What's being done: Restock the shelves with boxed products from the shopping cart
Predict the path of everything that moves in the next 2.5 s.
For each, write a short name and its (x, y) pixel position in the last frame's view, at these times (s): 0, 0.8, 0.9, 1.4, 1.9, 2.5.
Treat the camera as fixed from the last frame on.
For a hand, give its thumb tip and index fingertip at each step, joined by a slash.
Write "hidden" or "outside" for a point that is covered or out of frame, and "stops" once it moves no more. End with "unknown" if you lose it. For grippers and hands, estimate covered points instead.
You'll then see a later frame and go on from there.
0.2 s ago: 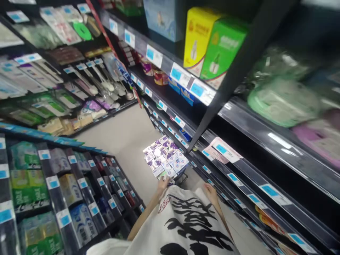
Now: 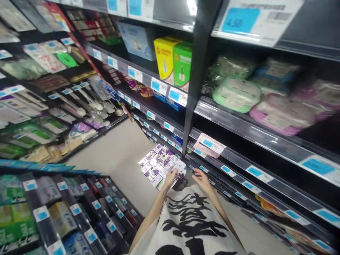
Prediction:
purple and white LUX soap box: hidden (200, 172) (200, 170) (192, 171) (183, 166) (189, 173)
right hand: (193, 175)/(194, 170) (206, 172)/(202, 174) (206, 171)/(202, 173) (200, 176)/(195, 170) (207, 175)/(201, 179) (200, 178)/(194, 176)

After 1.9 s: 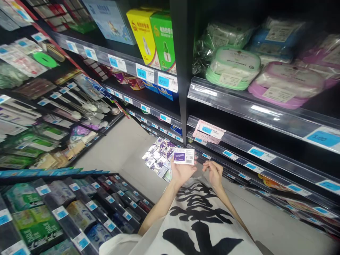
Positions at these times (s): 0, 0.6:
purple and white LUX soap box: (184, 156) (191, 162)
left hand: (179, 155)/(194, 152) (196, 170)/(186, 152)
right hand: (209, 162)/(203, 166) (202, 165)/(196, 163)

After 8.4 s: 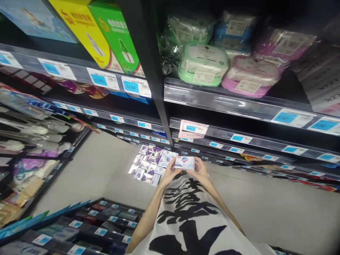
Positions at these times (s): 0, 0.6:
left hand: (181, 168)/(178, 156) (173, 161)/(185, 162)
right hand: (187, 172)/(192, 158) (183, 171)/(184, 165)

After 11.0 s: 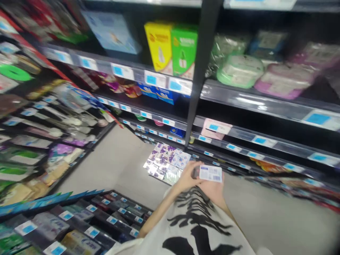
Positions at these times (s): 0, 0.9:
white and blue Safeguard soap box: (210, 174) (202, 174)
right hand: (220, 170)/(205, 169) (210, 170)/(204, 166)

